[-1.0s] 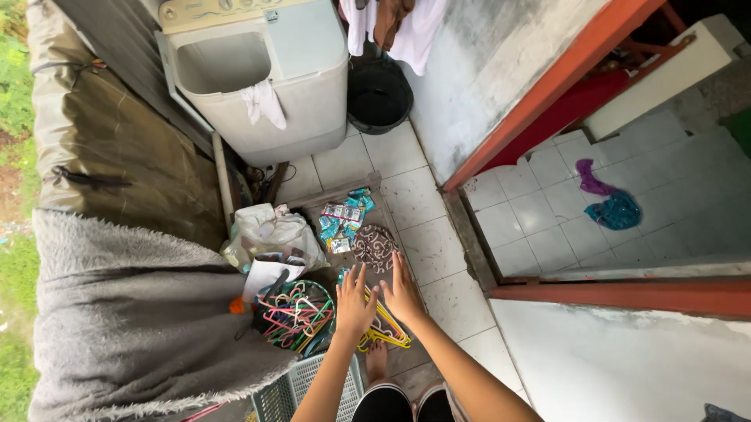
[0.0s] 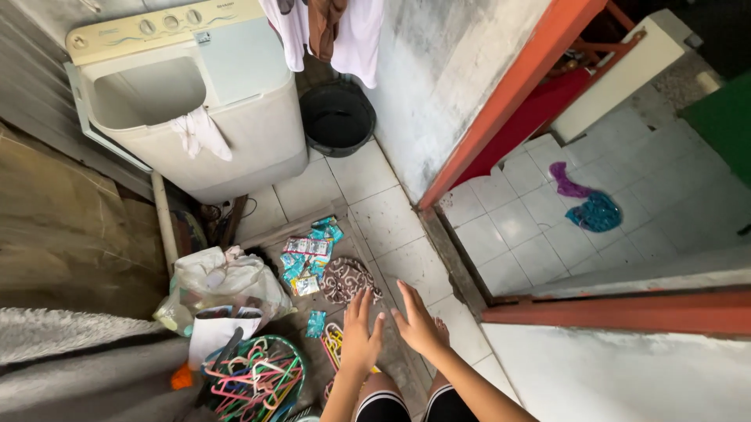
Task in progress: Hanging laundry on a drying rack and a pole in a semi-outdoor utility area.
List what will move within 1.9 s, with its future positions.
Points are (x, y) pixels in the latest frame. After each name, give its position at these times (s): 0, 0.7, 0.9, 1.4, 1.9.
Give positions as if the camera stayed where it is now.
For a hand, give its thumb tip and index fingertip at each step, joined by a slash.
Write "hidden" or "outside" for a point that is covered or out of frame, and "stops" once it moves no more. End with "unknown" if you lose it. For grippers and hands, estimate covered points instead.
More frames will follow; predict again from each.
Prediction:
left hand: (383, 317)/(368, 289) (442, 237)/(422, 215) (460, 241)/(438, 217) (457, 253)/(432, 227) (382, 231)/(352, 200)
right hand: (394, 313)/(401, 282) (444, 235)/(447, 209) (459, 241)/(462, 216) (460, 247)/(461, 218) (428, 222)/(432, 183)

